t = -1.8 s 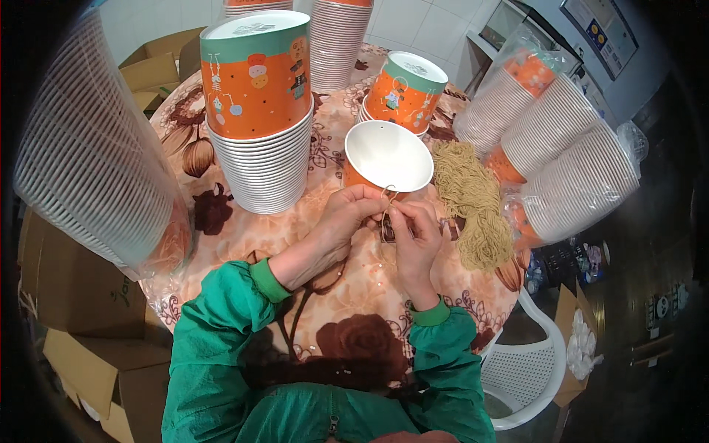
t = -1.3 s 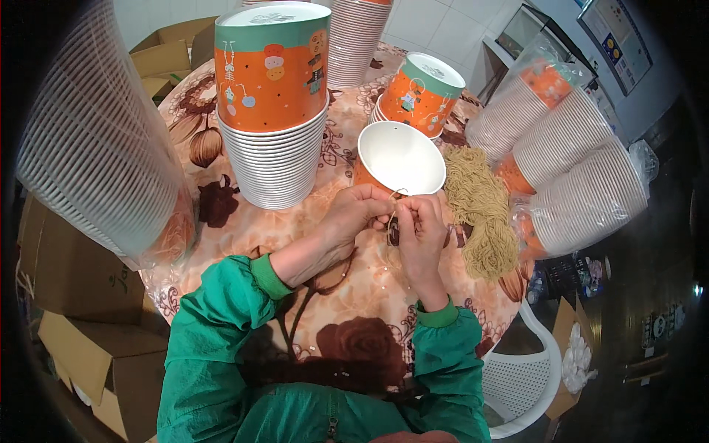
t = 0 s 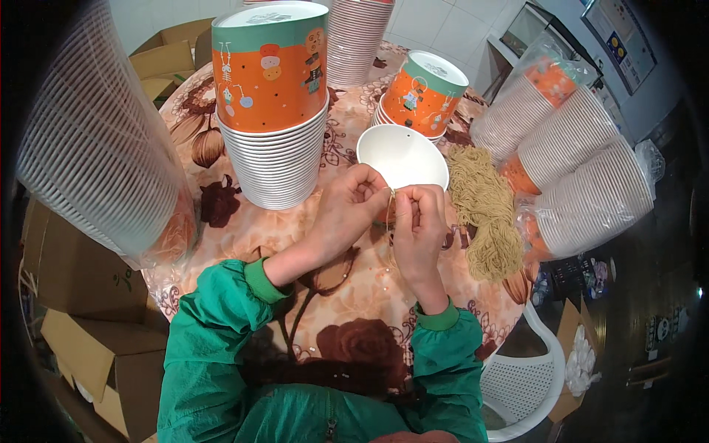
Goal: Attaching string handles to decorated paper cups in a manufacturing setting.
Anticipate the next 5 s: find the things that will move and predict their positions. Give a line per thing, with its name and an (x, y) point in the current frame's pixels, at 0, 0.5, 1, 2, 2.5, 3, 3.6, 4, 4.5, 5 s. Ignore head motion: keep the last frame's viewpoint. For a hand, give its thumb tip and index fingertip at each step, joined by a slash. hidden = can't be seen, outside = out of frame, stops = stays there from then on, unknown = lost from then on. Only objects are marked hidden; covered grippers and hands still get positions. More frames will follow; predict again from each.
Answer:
piece of tan string: (391, 202) (394, 202) (393, 206) (398, 203) (402, 213) (404, 217) (402, 226) stops
left hand: (388, 192)/(385, 194) (388, 203)/(389, 194) (392, 206)/(397, 186) (390, 207)/(386, 205) (396, 213)/(397, 214) (399, 219)/(404, 220) (397, 228)/(405, 211) (394, 219)/(399, 208) (397, 210)/(397, 206) (398, 217)/(401, 212)
right hand: (401, 196)/(405, 197) (401, 193)/(401, 192) (404, 197)/(399, 200) (410, 201)/(405, 199) (403, 223)/(406, 214) (408, 224)/(406, 219) (413, 224)/(406, 223) (411, 224)/(405, 222) (412, 225)/(402, 222) (414, 216)/(402, 224)

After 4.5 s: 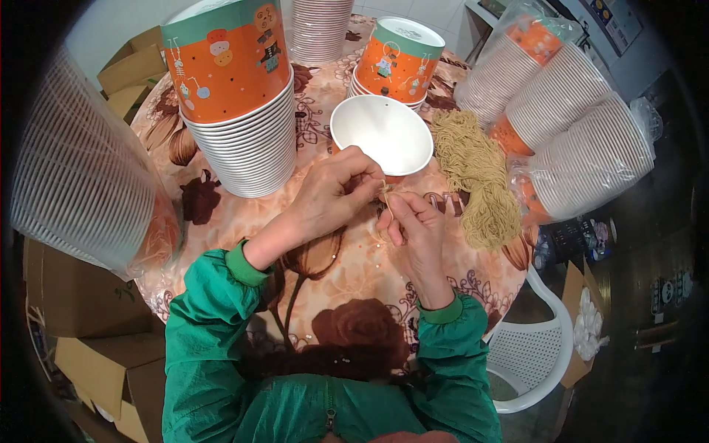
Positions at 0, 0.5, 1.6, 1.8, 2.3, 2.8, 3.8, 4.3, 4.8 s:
piece of tan string: (385, 197) (387, 202) (386, 205) (385, 206) stops
left hand: (377, 183)/(377, 179) (379, 191)/(382, 185) (372, 199)/(385, 185) (373, 201)/(381, 187) (373, 199)/(375, 189) (374, 204)/(380, 192) (373, 206)/(378, 193) (369, 203)/(380, 187) (375, 211)/(378, 196)
right hand: (396, 197)/(386, 195) (397, 187)/(386, 197) (396, 199)/(384, 202) (397, 203)/(385, 205) (393, 209)/(383, 216) (398, 210)/(385, 216) (395, 195)/(380, 205) (394, 200)/(383, 210) (398, 200)/(384, 211)

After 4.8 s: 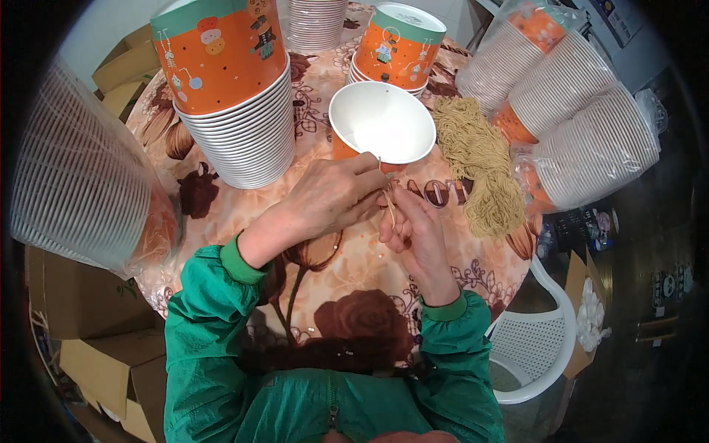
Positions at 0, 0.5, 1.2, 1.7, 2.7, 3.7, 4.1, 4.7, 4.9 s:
piece of tan string: (389, 199) (384, 202) (381, 202) (390, 199) (387, 200) (383, 202) (381, 199) (372, 206) (369, 204)
left hand: (377, 201)/(380, 184) (376, 196)/(378, 183) (373, 187)/(373, 178) (373, 197)/(385, 181) (385, 212)/(386, 216) (379, 218)/(380, 216) (379, 214)/(379, 212) (377, 189)/(376, 189) (381, 183)/(377, 184)
right hand: (401, 189)/(386, 200) (392, 201)/(382, 206) (388, 204)/(382, 210) (400, 206)/(394, 214) (384, 225)/(381, 232) (377, 231)/(380, 236) (377, 232)/(378, 231) (363, 247)/(367, 248) (362, 249)/(368, 253)

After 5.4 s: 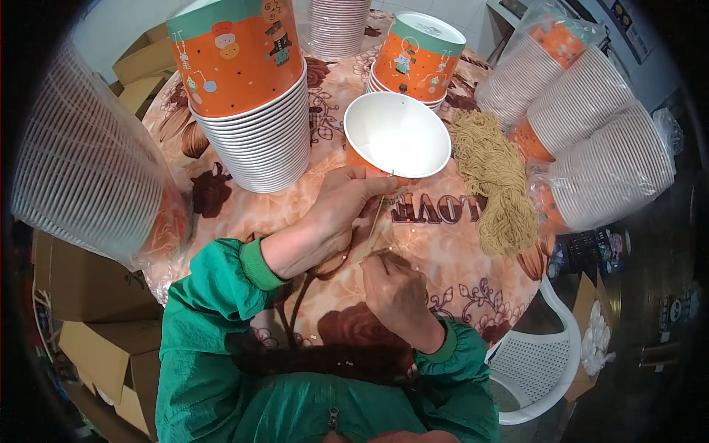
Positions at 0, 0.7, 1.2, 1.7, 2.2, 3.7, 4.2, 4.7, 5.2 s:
orange paper cup with white interior: (395, 141) (397, 142) (398, 141) (419, 173) (387, 183) (394, 162) stops
piece of tan string: (377, 218) (375, 221) (377, 241) (409, 208) (391, 189) (413, 166) (421, 175) (437, 172) (444, 166)
left hand: (393, 180)/(397, 183) (391, 179)/(393, 188) (371, 198)/(395, 168) (388, 185)/(381, 167) (376, 127)/(367, 140) (341, 186)/(347, 163) (410, 259)/(415, 233) (375, 242)/(372, 241) (381, 238)/(372, 231)
right hand: (372, 267)/(374, 269) (365, 267)/(369, 269) (372, 271)/(371, 266) (442, 230)/(444, 220) (437, 227)/(439, 217) (422, 225)/(422, 215) (447, 225)/(430, 227) (467, 216)/(454, 212) (456, 215)/(462, 203)

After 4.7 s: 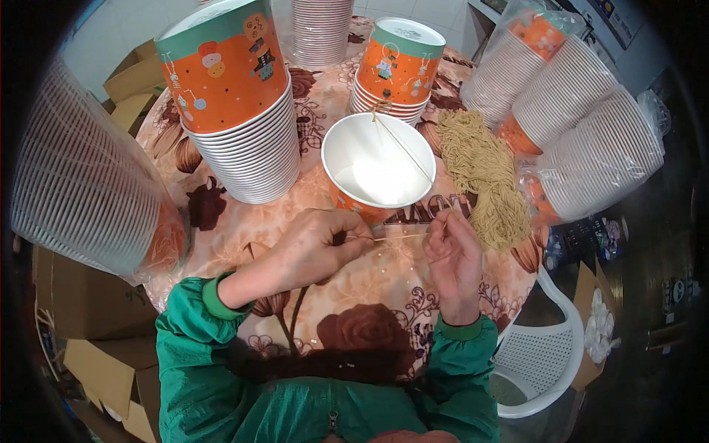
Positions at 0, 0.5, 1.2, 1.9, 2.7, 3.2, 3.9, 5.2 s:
left hand: (367, 244)/(364, 244) (372, 241)/(363, 234) (381, 243)/(369, 245) (360, 215)/(372, 196) (368, 220)/(375, 202) (379, 194)/(383, 185) (387, 203)/(394, 205) (360, 228)/(356, 224)
right hand: (456, 214)/(443, 210) (445, 214)/(450, 202) (392, 246)/(395, 234) (400, 233)/(405, 233) (395, 228)/(401, 228) (398, 223)/(399, 226) (398, 222)/(398, 221) (398, 234)/(403, 233)

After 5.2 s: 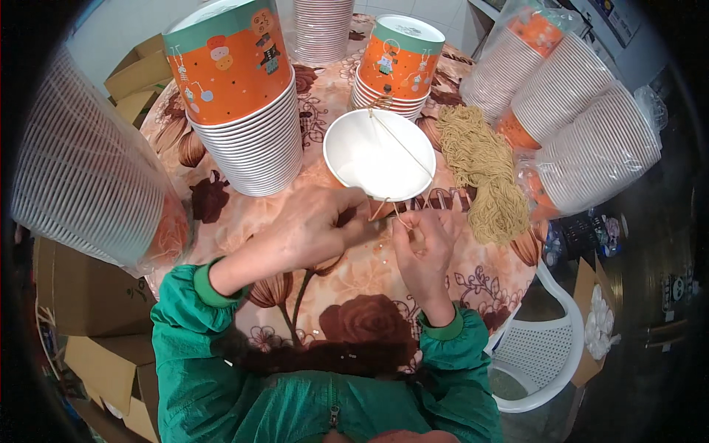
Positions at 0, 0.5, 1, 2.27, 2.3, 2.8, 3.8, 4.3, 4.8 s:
orange paper cup with white interior: (378, 161) (380, 159) (398, 156) (395, 160) (395, 160) (396, 162) (392, 164) stops
piece of tan string: (419, 164) (412, 174) (416, 177) (413, 179) (413, 179) (417, 178) (406, 178) (395, 166) (395, 164)
left hand: (361, 218)/(358, 215) (373, 231)/(369, 235) (382, 206)/(382, 206) (382, 205)/(376, 207) (383, 205)/(376, 206) (378, 207)/(374, 204) (379, 206)/(374, 206) (368, 202)/(361, 199) (365, 213)/(362, 202)
right hand: (399, 224)/(404, 224) (382, 228)/(387, 223) (386, 220)/(391, 216) (386, 235)/(390, 227) (384, 235)/(388, 227) (398, 222)/(400, 212) (378, 230)/(379, 227) (383, 203)/(385, 202) (383, 201)/(384, 198)

